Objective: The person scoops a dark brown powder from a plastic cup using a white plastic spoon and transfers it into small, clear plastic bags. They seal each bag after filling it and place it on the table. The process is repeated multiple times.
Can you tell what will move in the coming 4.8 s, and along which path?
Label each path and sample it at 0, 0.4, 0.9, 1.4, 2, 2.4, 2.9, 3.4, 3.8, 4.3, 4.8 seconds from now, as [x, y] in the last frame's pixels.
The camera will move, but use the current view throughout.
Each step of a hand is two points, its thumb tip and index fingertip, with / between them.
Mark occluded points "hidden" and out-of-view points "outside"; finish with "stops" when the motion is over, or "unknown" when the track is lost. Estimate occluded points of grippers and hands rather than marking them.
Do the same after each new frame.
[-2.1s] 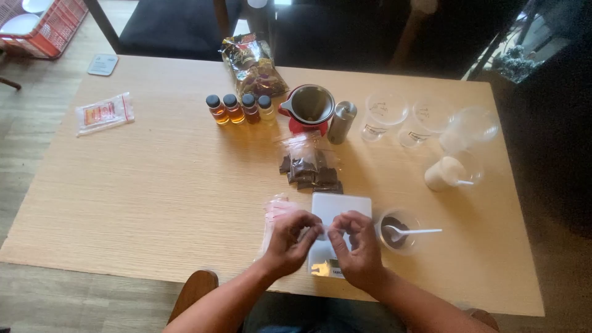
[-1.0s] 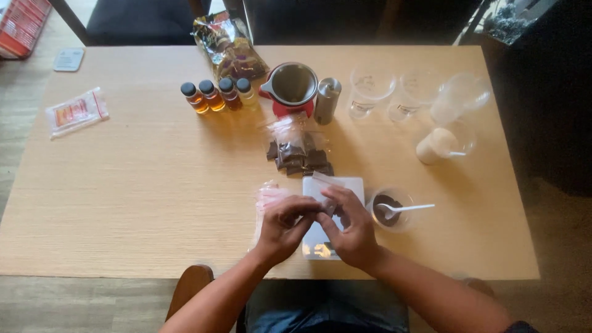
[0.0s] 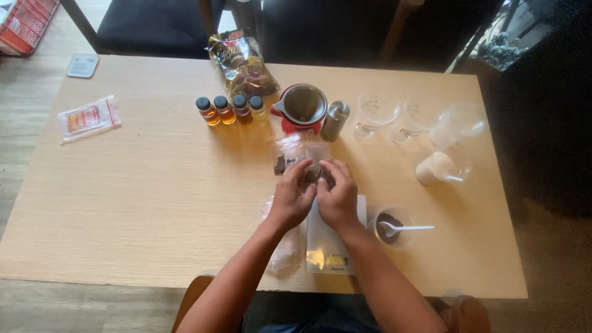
small clear zip bag: hidden hidden hidden [278, 224] [280, 229] [292, 237] [326, 240] [354, 247] [362, 248] [370, 242] [369, 242]
left hand: [314, 184]/[311, 159] [313, 180]/[319, 168] [306, 184]/[311, 179] [272, 235]/[270, 219] [282, 234]/[266, 213] [314, 240]/[285, 211] [340, 245]/[323, 218] [365, 257]/[357, 228] [369, 259]/[365, 237] [382, 256]/[375, 223] [380, 257]/[373, 224]
right hand: [322, 178]/[321, 163] [317, 180]/[320, 162] [314, 186]/[314, 177] [286, 229]/[284, 214] [293, 221]/[288, 217] [309, 236]/[305, 224] [362, 240]/[367, 226] [405, 264]/[420, 255] [366, 260]/[365, 266] [420, 229]/[419, 223] [421, 234]/[417, 229]

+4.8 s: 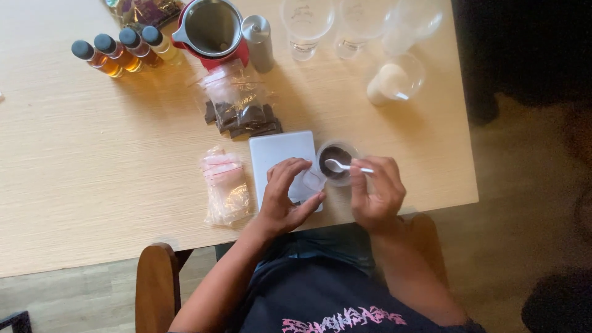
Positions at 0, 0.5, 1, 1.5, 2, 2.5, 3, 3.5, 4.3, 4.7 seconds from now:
white plastic spoon: [350, 167] [357, 167] [354, 162] [364, 161] [379, 159] [360, 174] [350, 186] [352, 167] [359, 163] [365, 160]
left hand: [320, 196]/[309, 163] [324, 199]/[316, 168] [329, 202]/[321, 172] [322, 199]/[311, 166] [320, 191]/[307, 161] [326, 186]/[314, 157] [316, 183]/[303, 168] [319, 189]/[304, 162] [318, 193]/[303, 160] [318, 195]/[304, 161]
right hand: [352, 169]/[349, 164] [364, 172]/[360, 165] [358, 161]/[353, 157] [380, 158]/[373, 155] [405, 153]/[394, 157] [374, 173]/[371, 171] [361, 192]/[363, 186] [357, 168]/[354, 162] [374, 155]/[368, 157] [384, 153]/[378, 154]

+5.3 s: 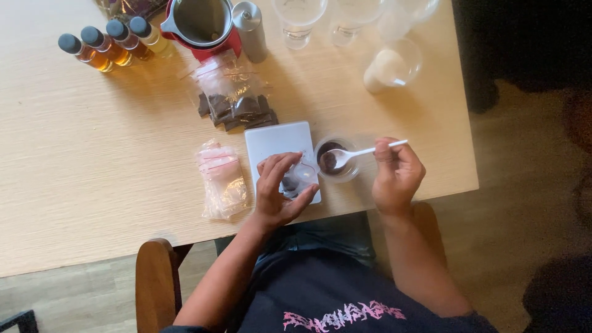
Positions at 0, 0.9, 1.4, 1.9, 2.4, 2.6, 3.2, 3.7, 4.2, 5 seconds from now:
white plastic spoon: [363, 152] [375, 155] [328, 185] [360, 177] [353, 156] stops
small clear zip bag: [300, 177] [302, 176] [297, 179] [286, 176] [255, 175] [268, 182] [231, 186] [227, 191] [223, 191] [222, 189]
left hand: [316, 188]/[300, 153] [318, 188]/[301, 153] [316, 181]/[299, 159] [301, 182]/[280, 164] [276, 179]/[250, 158] [289, 188]/[260, 168] [232, 187]/[221, 168] [224, 187]/[224, 181] [219, 189]/[220, 187] [220, 189]/[220, 194]
right hand: [384, 141]/[376, 146] [400, 150]/[390, 153] [330, 187]/[323, 183] [381, 190]/[376, 182] [354, 177]/[397, 165] [290, 193]/[294, 176] [247, 181]/[243, 165] [237, 185]/[230, 165] [235, 187]/[230, 161] [234, 187]/[225, 165]

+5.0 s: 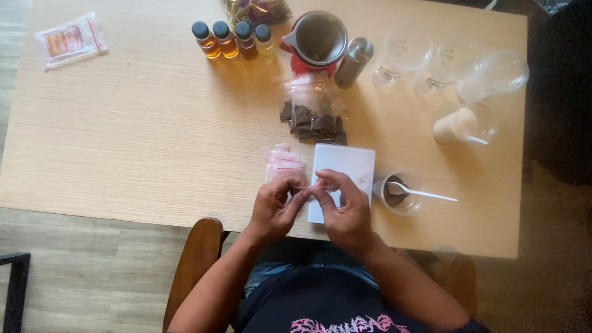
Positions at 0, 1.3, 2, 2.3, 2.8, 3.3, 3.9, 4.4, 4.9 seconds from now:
small clear zip bag: [309, 191] [314, 194] [319, 198] [319, 198] [311, 197] [308, 197] [308, 189] [304, 181] [308, 170]
left hand: [310, 190]/[308, 194] [306, 192]/[307, 193] [312, 196]/[310, 200] [311, 196]/[310, 200] [308, 198]/[308, 199] [303, 197]/[299, 194] [307, 202]/[307, 193] [307, 199]/[291, 170] [302, 189]/[304, 183]
right hand: [317, 191]/[318, 170] [318, 195]/[326, 171] [316, 201]/[324, 171] [316, 201]/[327, 172] [318, 201]/[327, 173] [322, 197]/[328, 170] [330, 187]/[346, 161] [322, 186]/[340, 160] [310, 192]/[333, 167]

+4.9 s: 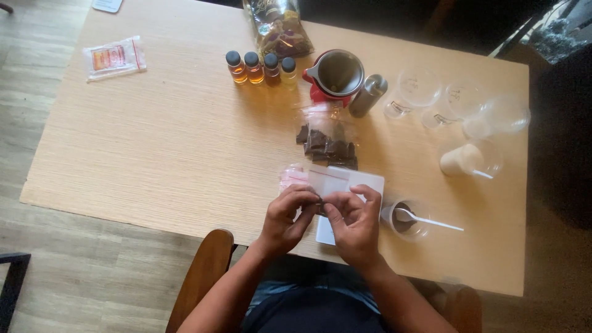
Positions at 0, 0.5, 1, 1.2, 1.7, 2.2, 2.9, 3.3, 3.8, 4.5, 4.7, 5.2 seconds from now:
small clear zip bag: [325, 188] [313, 178] [314, 132] [315, 131] [315, 129] [308, 135] [299, 145] stops
small clear zip bag: hidden hidden hidden hidden hidden hidden [297, 191] [297, 193] [296, 194] [305, 204] [305, 209] [347, 217]
pile of powder-filled bags: [327, 138] [327, 138] [327, 138] [327, 138] [320, 124] [314, 132] [313, 141] stops
left hand: [317, 205]/[320, 200] [311, 199]/[310, 177] [310, 149]/[308, 128] [306, 150]/[306, 128] [308, 151]/[310, 128] [292, 152]/[297, 136] [293, 205]/[292, 189] [297, 205]/[293, 187] [304, 206]/[292, 182] [320, 214]/[305, 189] [323, 216]/[310, 192] [357, 228]/[352, 206]
right hand: [324, 209]/[348, 187] [318, 201]/[317, 183] [316, 149]/[320, 136] [317, 149]/[322, 135] [310, 146]/[316, 122] [303, 154]/[308, 130] [305, 191]/[301, 181] [303, 188]/[301, 188] [305, 190]/[304, 190] [325, 197]/[322, 191] [329, 206]/[321, 201] [444, 237]/[470, 246]

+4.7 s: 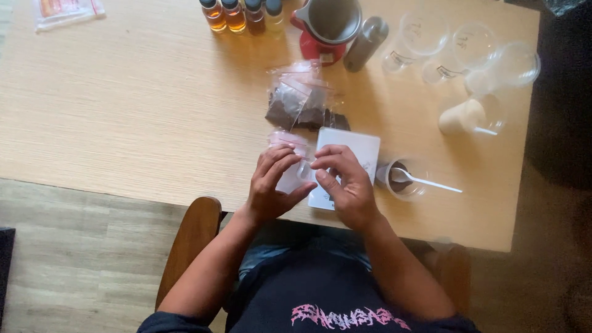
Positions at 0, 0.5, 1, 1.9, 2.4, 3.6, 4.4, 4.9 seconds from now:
white plastic spoon: [425, 181] [425, 181] [425, 187] [429, 185] [431, 185] [429, 191] [450, 199] [418, 183]
small clear zip bag: [296, 173] [341, 181] [380, 185] [378, 179] [380, 177] [395, 176] [383, 175] [378, 180]
left hand: [316, 181]/[301, 155] [352, 192]/[346, 169] [387, 200]/[386, 169] [385, 197]/[384, 163] [387, 193]/[386, 159] [405, 185]/[405, 162] [392, 187]/[390, 161] [387, 190]/[386, 157]
right hand: [322, 169]/[314, 164] [444, 198]/[472, 207] [445, 190]/[447, 181] [469, 187]/[455, 184] [473, 185]/[458, 183] [470, 195]/[462, 188] [503, 209]/[493, 197] [434, 186]/[433, 179]

